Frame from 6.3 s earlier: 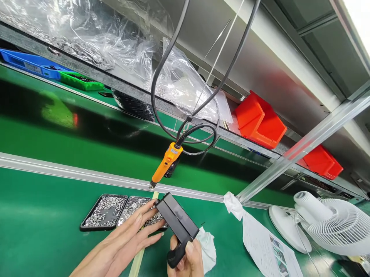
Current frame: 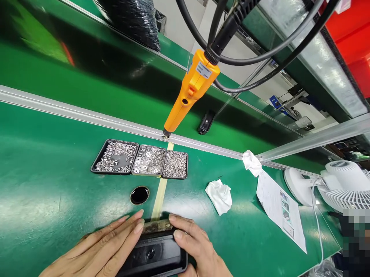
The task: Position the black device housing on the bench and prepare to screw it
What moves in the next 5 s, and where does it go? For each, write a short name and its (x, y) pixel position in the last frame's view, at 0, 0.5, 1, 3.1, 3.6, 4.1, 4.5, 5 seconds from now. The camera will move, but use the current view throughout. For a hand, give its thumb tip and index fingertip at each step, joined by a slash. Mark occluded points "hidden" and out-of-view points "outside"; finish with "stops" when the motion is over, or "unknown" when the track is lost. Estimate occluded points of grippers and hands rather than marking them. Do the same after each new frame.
black device housing: (149, 255) (149, 257) (149, 245) hidden hidden (151, 252) stops
right hand: outside/(178, 234) outside/(180, 237) (208, 203)/(186, 198) (192, 188)/(181, 192) (190, 188)/(179, 192) (191, 189)/(180, 193) (193, 189)/(181, 192) (179, 133)/(196, 114)

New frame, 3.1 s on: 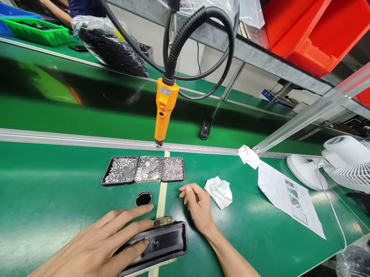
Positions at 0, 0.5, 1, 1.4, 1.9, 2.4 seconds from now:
orange electric screwdriver: (165, 109) (165, 109) (165, 109) (165, 109) (165, 109) (167, 132)
right hand: (188, 185)/(180, 191) (186, 186)/(178, 192) (187, 186)/(179, 193) (189, 186)/(181, 192) (164, 138)/(178, 121) (156, 130)/(160, 127)

